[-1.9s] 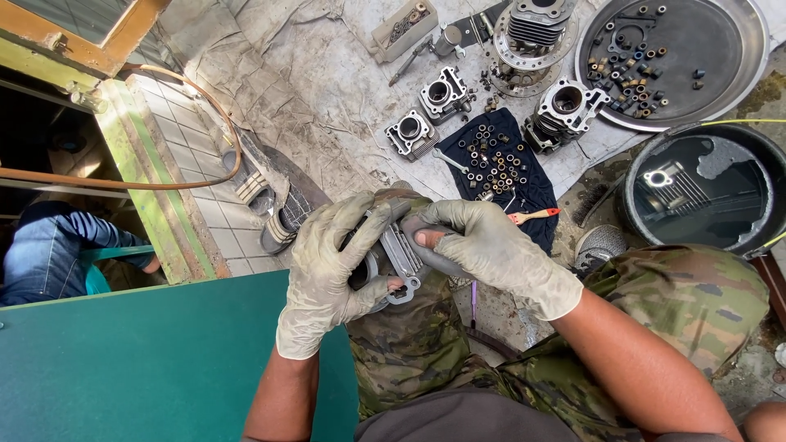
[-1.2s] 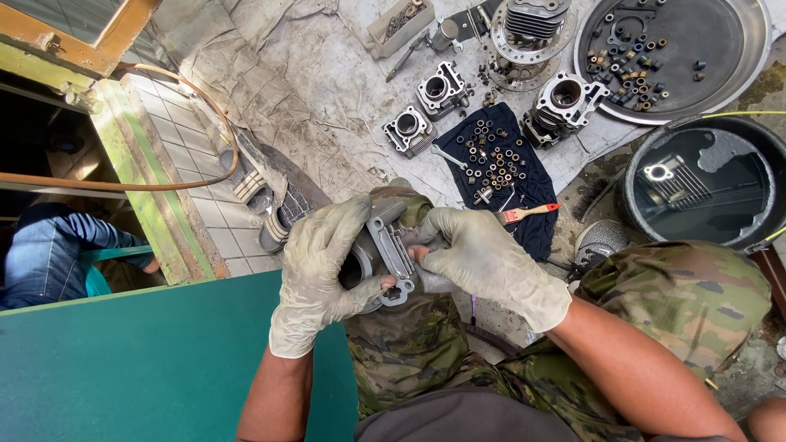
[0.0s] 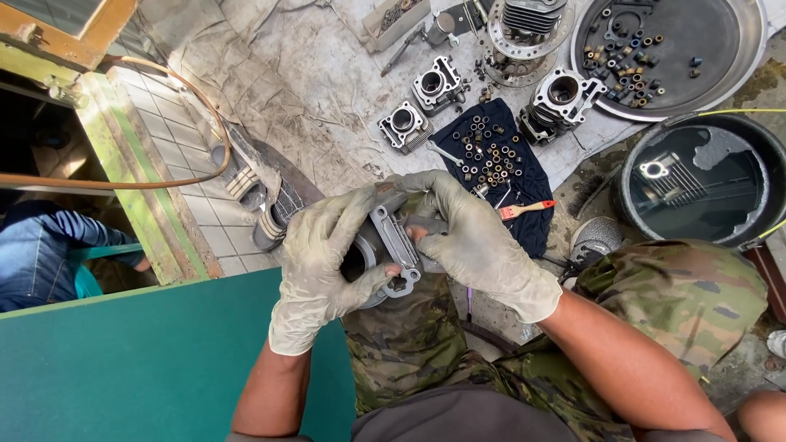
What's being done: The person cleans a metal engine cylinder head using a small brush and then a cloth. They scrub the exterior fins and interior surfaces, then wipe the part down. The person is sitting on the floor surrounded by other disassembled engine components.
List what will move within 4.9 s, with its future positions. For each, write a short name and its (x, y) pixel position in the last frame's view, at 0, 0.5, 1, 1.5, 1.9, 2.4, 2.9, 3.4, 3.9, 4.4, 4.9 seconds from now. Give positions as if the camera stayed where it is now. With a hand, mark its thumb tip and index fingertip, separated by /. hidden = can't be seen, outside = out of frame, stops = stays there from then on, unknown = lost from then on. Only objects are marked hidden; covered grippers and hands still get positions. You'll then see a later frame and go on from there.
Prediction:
folded gray abrasive cloth: (427, 237) (434, 252) (436, 249) (434, 240) (437, 249) (437, 243) (438, 242) (439, 252) (431, 241) (433, 254) (433, 238)
left hand: (408, 275)/(376, 193) (396, 261)/(368, 192) (403, 263)/(375, 195) (410, 263)/(383, 192) (412, 266)/(389, 193) (414, 269)/(393, 194) (410, 263)/(386, 192) (411, 261)/(385, 188) (405, 257)/(385, 190) (393, 249)/(378, 193) (398, 248)/(382, 194)
right hand: (412, 243)/(397, 197) (420, 247)/(405, 210) (416, 236)/(414, 228) (406, 229)/(406, 222) (416, 237)/(415, 231) (419, 231)/(417, 226) (422, 239)/(412, 230) (412, 238)/(413, 228) (409, 241)/(407, 229) (408, 241)/(405, 229) (421, 238)/(416, 235)

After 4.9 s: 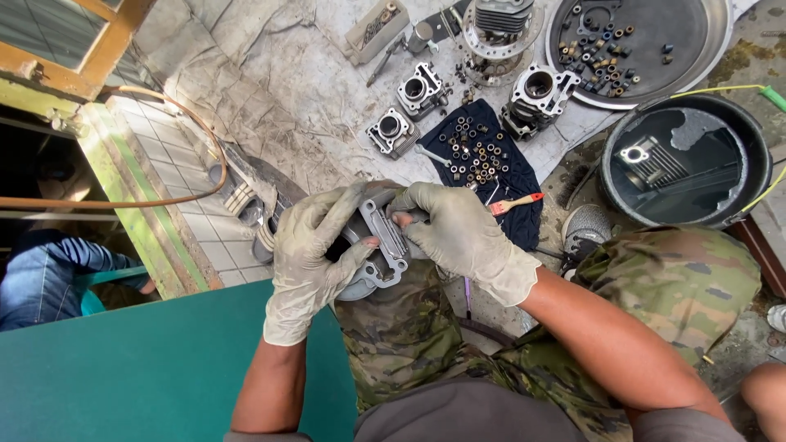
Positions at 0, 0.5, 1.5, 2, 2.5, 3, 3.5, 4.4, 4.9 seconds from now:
folded gray abrasive cloth: (415, 232) (416, 251) (417, 249) (417, 242) (415, 239) (413, 246) (407, 222) (410, 242) (405, 206)
left hand: (380, 242)/(360, 190) (366, 241)/(342, 191) (374, 250)/(352, 198) (376, 247)/(356, 192) (377, 249)/(356, 194) (377, 251)/(357, 197) (379, 248)/(358, 194) (375, 255)/(356, 201) (377, 248)/(354, 195)
right hand: (404, 232)/(398, 230) (392, 241)/(394, 241) (398, 251)/(392, 248) (408, 246)/(402, 238) (403, 245)/(394, 232) (407, 256)/(395, 243) (399, 240)/(392, 220) (400, 252)/(394, 231) (395, 222)/(395, 199)

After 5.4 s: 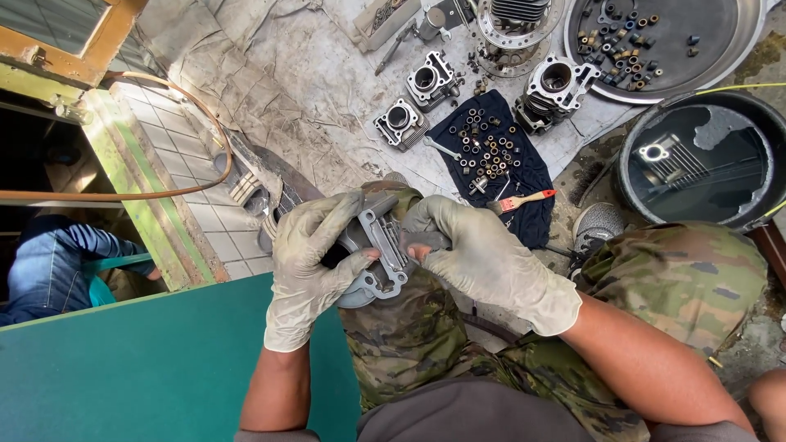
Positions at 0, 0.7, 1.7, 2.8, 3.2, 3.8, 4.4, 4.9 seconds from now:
folded gray abrasive cloth: (424, 241) (408, 224) (414, 224) (424, 246) (411, 224) (411, 222) (411, 220) (419, 252)
right hand: (408, 249)/(406, 230) (408, 246)/(392, 225) (409, 238)/(402, 217) (410, 253)/(409, 235) (403, 249)/(395, 231) (405, 249)/(395, 226) (405, 247)/(400, 227) (416, 263)/(402, 246)

